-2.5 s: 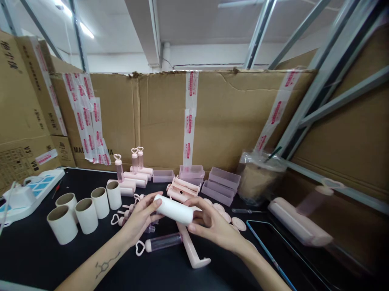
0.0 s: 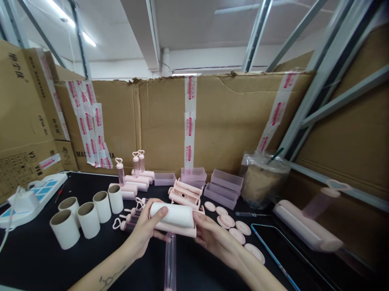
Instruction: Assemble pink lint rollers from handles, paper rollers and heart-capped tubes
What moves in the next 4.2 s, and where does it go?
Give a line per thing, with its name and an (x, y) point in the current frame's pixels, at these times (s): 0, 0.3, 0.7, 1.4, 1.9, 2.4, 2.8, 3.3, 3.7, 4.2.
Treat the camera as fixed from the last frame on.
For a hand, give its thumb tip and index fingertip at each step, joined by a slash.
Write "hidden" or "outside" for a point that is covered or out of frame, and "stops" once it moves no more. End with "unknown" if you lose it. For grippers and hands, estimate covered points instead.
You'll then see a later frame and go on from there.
white paper roll: (172, 214) (172, 215) (174, 217) (173, 217) (171, 215) (183, 199) (182, 201) (184, 204) stops
pink roller frame with heart-capped handle: (173, 230) (173, 231) (176, 233) (174, 233) (171, 230) (176, 207) (171, 207) (173, 212) stops
translucent purple cover: (193, 174) (193, 174) (193, 174) (193, 174) (193, 174) (193, 174) (193, 174) (192, 174) (197, 161) (195, 200)
left hand: (165, 206)/(163, 204) (166, 208)/(164, 206) (168, 210)/(165, 212) (166, 210)/(163, 210) (167, 211)/(164, 203) (176, 225)/(171, 216) (163, 214)/(164, 208) (165, 216)/(167, 210) (165, 216)/(167, 209) (166, 216)/(168, 206)
right hand: (192, 213)/(191, 219) (192, 210)/(190, 215) (191, 212)/(194, 216) (191, 212)/(194, 215) (183, 220)/(186, 210) (193, 206)/(197, 207) (194, 179)/(192, 173) (182, 172)/(181, 167) (201, 165)/(202, 148) (201, 204)/(199, 193)

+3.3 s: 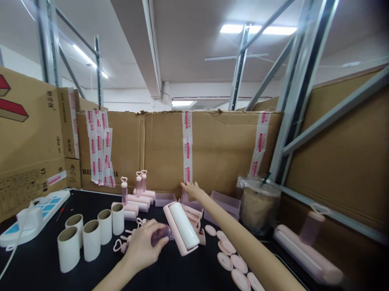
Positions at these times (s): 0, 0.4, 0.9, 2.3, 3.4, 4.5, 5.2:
white paper roll: (184, 225) (184, 223) (185, 225) (185, 226) (184, 232) (159, 210) (158, 210)
pink roller frame with heart-capped handle: (174, 231) (173, 230) (174, 230) (174, 230) (185, 217) (163, 202) (160, 202)
translucent purple cover: (190, 195) (194, 183) (192, 216) (187, 224) (184, 234) (159, 212) (158, 213)
left hand: (166, 236)/(168, 231) (166, 236)/(167, 229) (166, 236)/(169, 227) (165, 236)/(168, 225) (167, 232)/(166, 214) (145, 209)/(142, 201) (156, 224)/(155, 218)
right hand: (182, 193)/(181, 188) (199, 187)/(199, 171) (199, 224)/(197, 213) (190, 241)/(187, 222) (194, 244)/(189, 216) (168, 214)/(164, 201) (168, 207)/(166, 199)

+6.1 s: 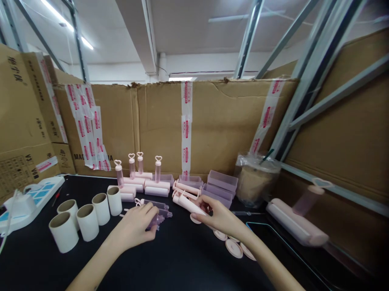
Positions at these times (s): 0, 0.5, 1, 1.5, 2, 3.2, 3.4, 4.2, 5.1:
heart-capped purple tube: (149, 221) (158, 222) (162, 223) (161, 230) (160, 233) (162, 251) stops
pink roller frame: (190, 205) (185, 224) (182, 222) (182, 229) (180, 227) (187, 252) stops
white paper roll: (114, 200) (114, 200) (114, 200) (114, 200) (114, 200) (117, 201) (117, 201) (171, 206) (182, 255)
round pink end cap: hidden (223, 218) (223, 218) (223, 218) (223, 218) (222, 217) (221, 218) (190, 201) (176, 223)
left hand: (151, 222)/(157, 218) (164, 226)/(164, 213) (169, 228)/(169, 221) (170, 235)/(168, 231) (173, 237)/(173, 232) (121, 192)/(117, 186) (122, 191)/(120, 183) (158, 206)/(158, 203) (171, 222)/(175, 211)
right hand: (195, 212)/(197, 208) (182, 219)/(177, 214) (181, 224)/(184, 215) (182, 235)/(183, 223) (177, 243)/(175, 227) (220, 217)/(225, 221) (223, 216)/(223, 214) (195, 207)/(192, 201) (179, 225)/(176, 222)

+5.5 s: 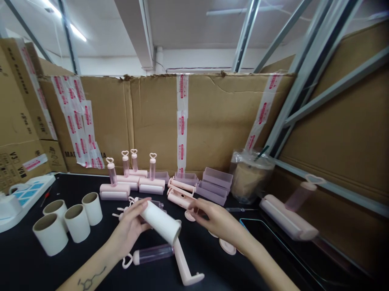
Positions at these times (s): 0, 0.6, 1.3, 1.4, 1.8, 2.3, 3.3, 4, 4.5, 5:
heart-capped purple tube: (153, 254) (153, 254) (153, 254) (153, 254) (153, 254) (153, 254) (163, 257) (163, 255) (173, 266) (162, 267)
pink roller frame: (181, 259) (181, 259) (181, 259) (181, 259) (181, 259) (181, 259) (176, 228) (175, 227) (177, 238) (165, 239)
white paper roll: (160, 222) (153, 205) (156, 207) (156, 207) (158, 209) (164, 210) (186, 209) (178, 208) (177, 216) (162, 219)
round pink end cap: (143, 208) (135, 206) (138, 208) (138, 208) (138, 210) (144, 211) (163, 207) (157, 205) (156, 217) hidden
round pink end cap: (210, 215) (206, 211) (177, 204) (175, 207) (177, 208) (184, 209) (209, 210) hidden hidden hidden
left hand: (147, 202)/(152, 198) (138, 198)/(141, 194) (143, 201)/(144, 198) (144, 201)/(145, 198) (145, 200)/(145, 202) (147, 204)/(148, 209) (179, 246)/(168, 230) (182, 250)/(168, 229) (153, 205)/(165, 211) (162, 215)/(157, 214)
right hand: (193, 214)/(189, 213) (209, 213)/(201, 207) (182, 210)/(184, 208) (179, 213)/(181, 209) (177, 216)/(178, 209) (181, 212)/(181, 195) (201, 201)/(202, 201) (194, 200)/(193, 207) (190, 202)/(186, 207) (181, 209)/(179, 223)

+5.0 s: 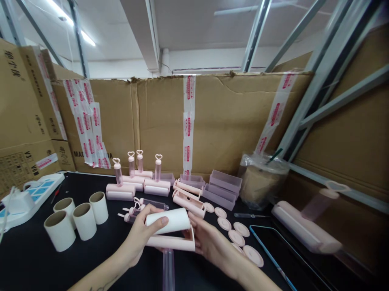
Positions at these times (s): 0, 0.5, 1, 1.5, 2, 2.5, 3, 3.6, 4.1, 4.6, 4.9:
heart-capped purple tube: (168, 272) (170, 269) (175, 271) (172, 268) (163, 244) (164, 249) (165, 250) (164, 246) (157, 227) (156, 230) (155, 230)
pink roller frame: (171, 242) (171, 240) (174, 242) (171, 238) (171, 214) (174, 219) (176, 220) (176, 219) (175, 221) stops
white paper roll: (168, 221) (168, 220) (170, 223) (169, 221) (173, 202) (176, 207) (179, 207) (179, 208) (186, 215) (187, 222) (186, 219)
translucent purple cover: (226, 180) (226, 180) (226, 180) (226, 180) (226, 180) (226, 180) (226, 180) (226, 180) (226, 180) (223, 179) (218, 175)
left hand: (168, 218)/(163, 217) (167, 218)/(163, 214) (168, 221)/(166, 215) (166, 222)/(162, 206) (175, 232)/(173, 228) (177, 238)/(176, 233) (179, 241)/(178, 236) (176, 236)/(174, 231) (167, 231)/(163, 224) stops
right hand: (187, 212)/(186, 226) (185, 212)/(189, 225) (186, 212)/(189, 224) (188, 212)/(185, 212) (189, 206)/(187, 199) (195, 205)/(190, 204) (194, 210)/(191, 204) (196, 206)/(194, 213) (206, 197)/(200, 201) (212, 173)/(213, 168) (218, 174)/(217, 159)

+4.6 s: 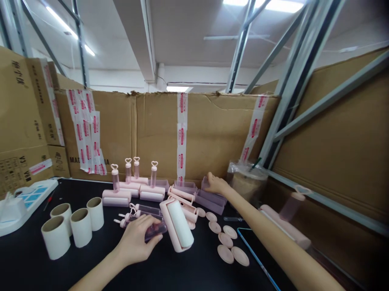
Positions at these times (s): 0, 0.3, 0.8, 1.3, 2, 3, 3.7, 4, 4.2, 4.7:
heart-capped purple tube: (153, 231) (152, 231) (150, 226) (149, 225) (149, 226) (177, 180) (187, 195) (189, 179) (164, 177) (146, 182)
pink roller frame: (170, 227) (169, 225) (167, 218) (167, 217) (167, 219) (181, 202) (179, 214) (179, 195) (160, 189) (147, 194)
white paper roll: (181, 224) (180, 221) (178, 213) (177, 213) (177, 214) (184, 217) (176, 226) (173, 206) (157, 198) (146, 202)
translucent purple cover: (213, 184) (208, 180) (192, 197) (183, 209) (184, 211) (185, 220) (176, 229) (173, 209) (157, 201) (146, 204)
left hand: (160, 234)/(162, 227) (160, 233)/(161, 225) (159, 227)/(159, 220) (157, 226)/(158, 219) (158, 227)/(159, 221) (162, 238)/(157, 205) (161, 228)/(156, 202) (154, 238)/(151, 202) (156, 239)/(152, 208) (155, 242)/(151, 210)
right hand: (203, 179)/(204, 174) (208, 179)/(207, 166) (199, 206)/(202, 204) (192, 214)/(190, 201) (190, 220)/(187, 204) (191, 220)/(184, 198) (190, 232)/(185, 209) (184, 212)/(182, 194) (167, 203)/(168, 189) (156, 205)/(155, 192)

